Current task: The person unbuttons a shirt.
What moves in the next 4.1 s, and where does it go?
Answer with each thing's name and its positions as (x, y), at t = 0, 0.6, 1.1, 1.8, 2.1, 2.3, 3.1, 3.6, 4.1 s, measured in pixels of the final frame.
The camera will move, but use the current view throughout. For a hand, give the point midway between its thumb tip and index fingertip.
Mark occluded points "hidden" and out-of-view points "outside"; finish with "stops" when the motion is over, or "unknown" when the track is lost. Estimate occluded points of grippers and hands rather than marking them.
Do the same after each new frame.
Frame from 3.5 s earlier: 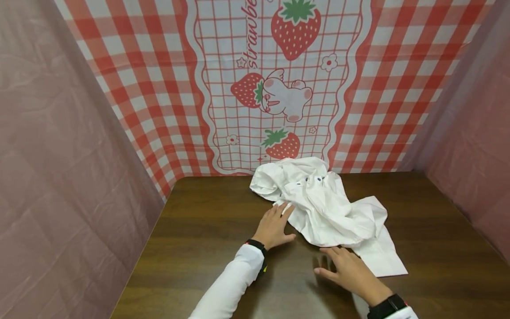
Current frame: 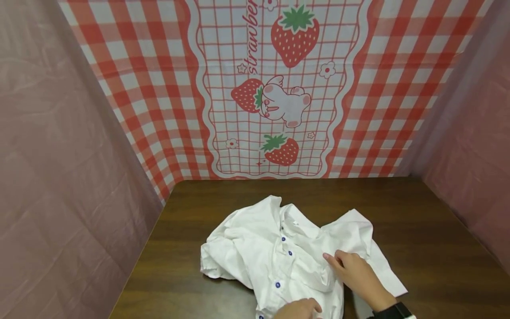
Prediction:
white button-up shirt: hidden (292, 258) (293, 258) (297, 257) (298, 258) (298, 260) (299, 270) stops
right hand: (335, 260) (316, 228) (316, 232) (311, 205) (308, 208) (313, 215) (320, 238) (344, 239) (373, 219)

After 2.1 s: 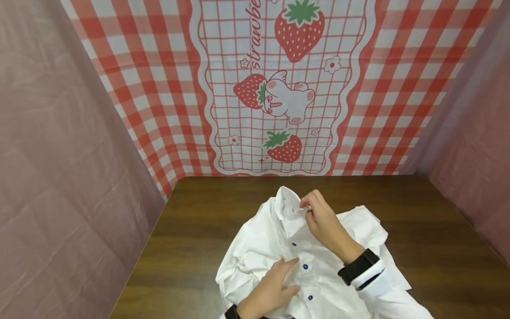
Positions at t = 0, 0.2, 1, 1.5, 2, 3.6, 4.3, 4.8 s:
white button-up shirt: (301, 257) (301, 260) (302, 270) (303, 271) (304, 271) (303, 241) stops
left hand: (301, 269) (278, 243) (272, 225) (268, 227) (241, 252) (232, 233) (237, 224) (230, 221)
right hand: (311, 207) (316, 214) (323, 238) (348, 238) (378, 219) unknown

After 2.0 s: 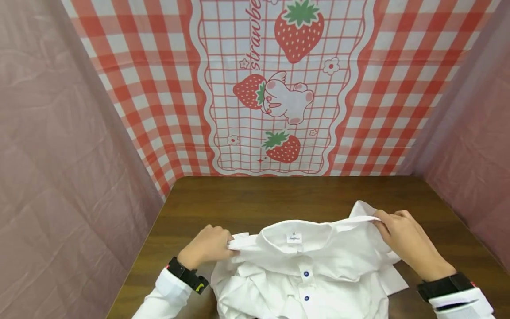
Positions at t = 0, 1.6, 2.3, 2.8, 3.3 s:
white button-up shirt: (303, 270) (301, 241) stops
left hand: (240, 252) (230, 232) (235, 224) (229, 221) (244, 238)

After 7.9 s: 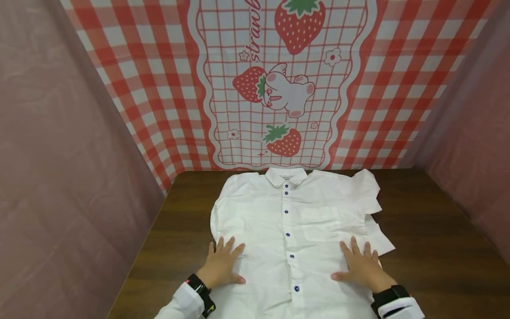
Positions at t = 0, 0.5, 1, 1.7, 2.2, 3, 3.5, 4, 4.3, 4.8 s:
left hand: (250, 262) (269, 268) (288, 284) (296, 287) (298, 282) (304, 273) stops
right hand: (340, 257) (332, 263) (312, 276) (303, 289) (303, 285) (302, 274) (306, 272) (310, 273) stops

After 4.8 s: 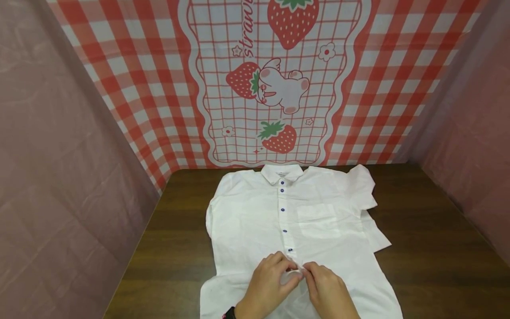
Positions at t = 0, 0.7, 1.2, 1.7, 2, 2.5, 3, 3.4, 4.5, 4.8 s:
left hand: (304, 271) (302, 272) (303, 272) (303, 272) (303, 272) (302, 273) (297, 284) (290, 291) (289, 296) (288, 288)
right hand: (307, 270) (307, 268) (306, 267) (304, 267) (305, 266) (308, 266) (319, 273) (331, 274) (297, 266) (300, 262)

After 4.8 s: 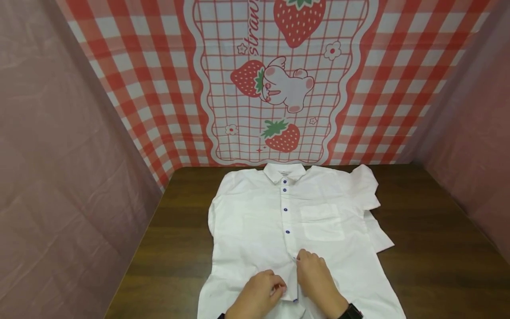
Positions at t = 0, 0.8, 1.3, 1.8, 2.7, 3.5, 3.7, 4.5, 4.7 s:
left hand: (291, 287) (302, 243) (304, 244) (301, 252) (302, 256) (302, 259) (302, 259) (298, 267) (296, 272)
right hand: (303, 261) (309, 245) (308, 247) (308, 253) (305, 255) (309, 252) (312, 252) (319, 260) (325, 264)

